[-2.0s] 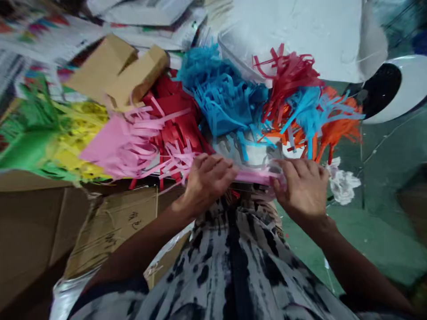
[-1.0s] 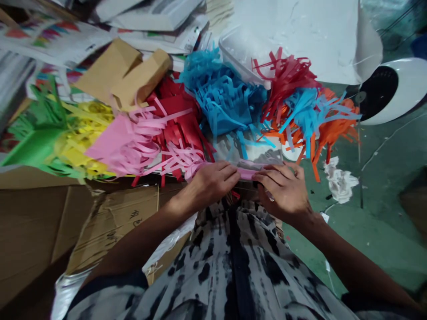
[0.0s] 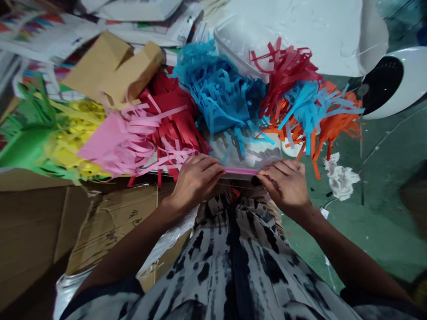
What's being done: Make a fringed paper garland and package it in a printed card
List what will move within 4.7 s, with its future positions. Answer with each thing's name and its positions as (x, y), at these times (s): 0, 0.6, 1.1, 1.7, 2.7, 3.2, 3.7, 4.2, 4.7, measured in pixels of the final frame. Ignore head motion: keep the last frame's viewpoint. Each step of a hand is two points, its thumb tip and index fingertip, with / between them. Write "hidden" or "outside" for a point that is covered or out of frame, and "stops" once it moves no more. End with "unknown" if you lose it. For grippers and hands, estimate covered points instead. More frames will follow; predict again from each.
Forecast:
pink fringed tissue paper tassel: (240, 171) (240, 171) (249, 170) (237, 180) (239, 182) (245, 182) (238, 189) (240, 222) (249, 224)
left hand: (224, 172)/(224, 171) (226, 167)/(230, 160) (219, 176)/(234, 174) (227, 187)/(236, 185) (226, 180)/(223, 179) (224, 182)/(235, 178) (232, 196)/(240, 194) (242, 225)/(237, 225) (254, 238)/(248, 230)
right hand: (260, 173)/(261, 176) (258, 170)/(255, 169) (276, 180)/(270, 169) (250, 187)/(243, 182) (252, 182)/(257, 186) (261, 180)/(264, 180) (249, 191)/(240, 189) (256, 214)/(241, 223) (256, 221)/(250, 222)

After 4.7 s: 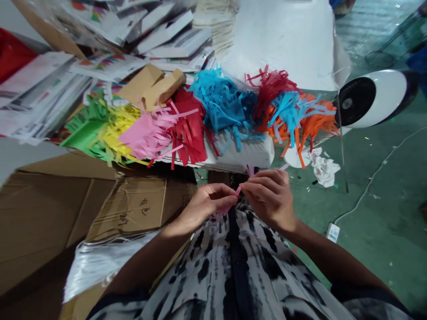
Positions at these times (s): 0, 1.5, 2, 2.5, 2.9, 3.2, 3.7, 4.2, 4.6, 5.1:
pink fringed tissue paper tassel: (238, 191) (263, 174) (243, 162) (220, 148) (205, 154) (198, 154) (193, 172) (189, 176) (193, 180) (196, 188)
left hand: (240, 199)/(237, 199) (250, 182)/(246, 185) (244, 177)/(242, 180) (229, 165)/(225, 167) (213, 163)/(212, 163) (209, 162)/(210, 165) (205, 168)/(207, 168) (214, 174)/(215, 176) (222, 180)/(222, 181) (223, 181)/(224, 182)
right hand: (244, 189)/(238, 190) (253, 174)/(254, 179) (250, 170)/(251, 173) (236, 91)/(232, 96) (231, 71)/(230, 75) (237, 76)/(235, 76) (227, 76)/(223, 69) (218, 173)/(223, 171) (221, 178)/(221, 174) (228, 176)/(228, 175)

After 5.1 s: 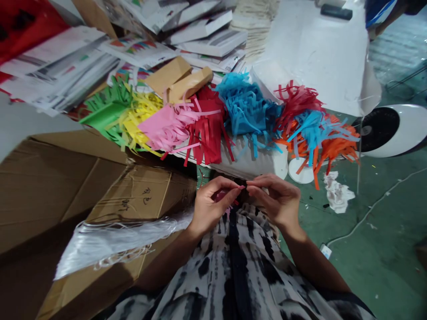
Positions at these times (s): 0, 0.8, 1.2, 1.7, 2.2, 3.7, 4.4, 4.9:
pink fringed tissue paper tassel: (227, 197) (230, 195) (245, 192) (254, 168) (288, 100) (280, 103) stops
pink fringed tissue paper sheet: (165, 125) (165, 125) (165, 125) (165, 125) (165, 125) (178, 132) (183, 129) (182, 129)
left hand: (241, 189)/(240, 190) (245, 193)/(237, 190) (247, 193)/(245, 196) (241, 187)/(240, 198) (177, 158)/(182, 160) (158, 133)/(158, 136) (166, 136)/(164, 132) (159, 135)/(165, 134)
right hand: (248, 186)/(248, 185) (245, 191)/(243, 190) (261, 179)/(261, 186) (301, 139)/(285, 143) (269, 127)/(263, 119) (181, 128)/(177, 123) (330, 182)/(331, 189) (196, 133)/(196, 128)

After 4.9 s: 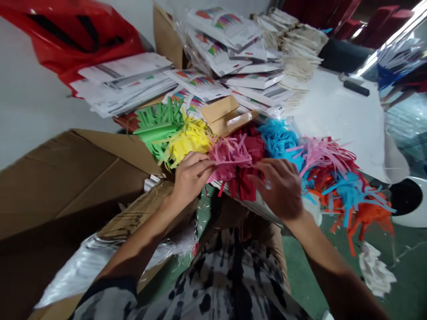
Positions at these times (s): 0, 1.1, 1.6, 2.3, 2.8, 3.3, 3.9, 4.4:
pink fringed tissue paper sheet: (228, 160) (219, 159) (254, 132) (281, 196) (280, 215) (295, 273) (317, 223) (287, 214)
left hand: (214, 166)/(219, 166) (208, 161)/(206, 164) (195, 150)/(192, 153) (279, 206)/(281, 193) (287, 222)/(265, 226) (313, 297)/(287, 273) (315, 210)/(309, 206) (268, 229)/(284, 220)
right hand: (252, 174)/(253, 168) (230, 159)/(227, 162) (302, 121)/(288, 119) (305, 198)/(303, 201) (348, 245)/(306, 233) (348, 298)/(354, 244) (366, 229)/(364, 231) (302, 238)/(293, 234)

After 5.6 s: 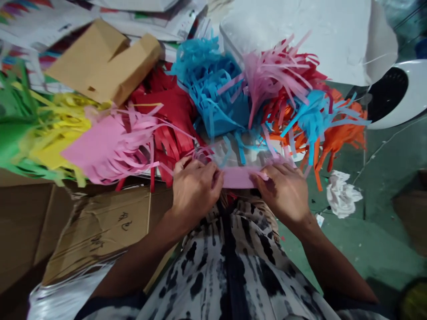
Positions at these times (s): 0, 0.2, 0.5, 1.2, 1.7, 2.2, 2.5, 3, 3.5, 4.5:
pink fringed tissue paper sheet: (238, 177) (238, 176) (239, 176) (239, 175) (249, 174) (238, 175) (252, 173) (249, 174) (249, 174) (253, 173)
left hand: (222, 172)/(216, 178) (221, 171)/(217, 177) (227, 175)/(229, 165) (244, 203)/(250, 185) (242, 202)/(248, 188) (208, 183)/(210, 178) (248, 204)/(249, 178) (245, 202)/(246, 176) (243, 199)/(247, 178) (239, 184)/(248, 177)
right hand: (254, 174)/(261, 178) (253, 173)/(260, 177) (254, 172)/(261, 177) (259, 170)/(264, 171) (266, 191)/(257, 184) (266, 189)/(257, 184) (262, 189)/(255, 183) (261, 188)/(249, 176) (267, 187)/(257, 183) (266, 182)/(267, 174)

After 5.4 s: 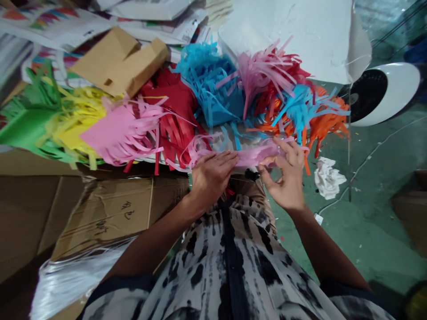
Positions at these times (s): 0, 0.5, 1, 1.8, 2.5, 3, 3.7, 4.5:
pink fringed tissue paper sheet: (247, 157) (247, 156) (241, 158) (236, 161) (232, 159) (234, 156) (247, 155) (234, 162)
left hand: (231, 167)/(243, 159) (235, 168)/(243, 161) (233, 169)/(240, 162) (229, 172)/(229, 169) (218, 158)/(214, 161) (224, 167)/(235, 163) (243, 179)/(244, 159) (228, 174)/(231, 167)
right hand: (261, 167)/(262, 163) (273, 165)/(274, 158) (248, 164)/(244, 163) (251, 164)/(248, 167) (247, 155)/(252, 161) (251, 165)/(240, 158) (270, 162)/(263, 155) (247, 168)/(241, 166)

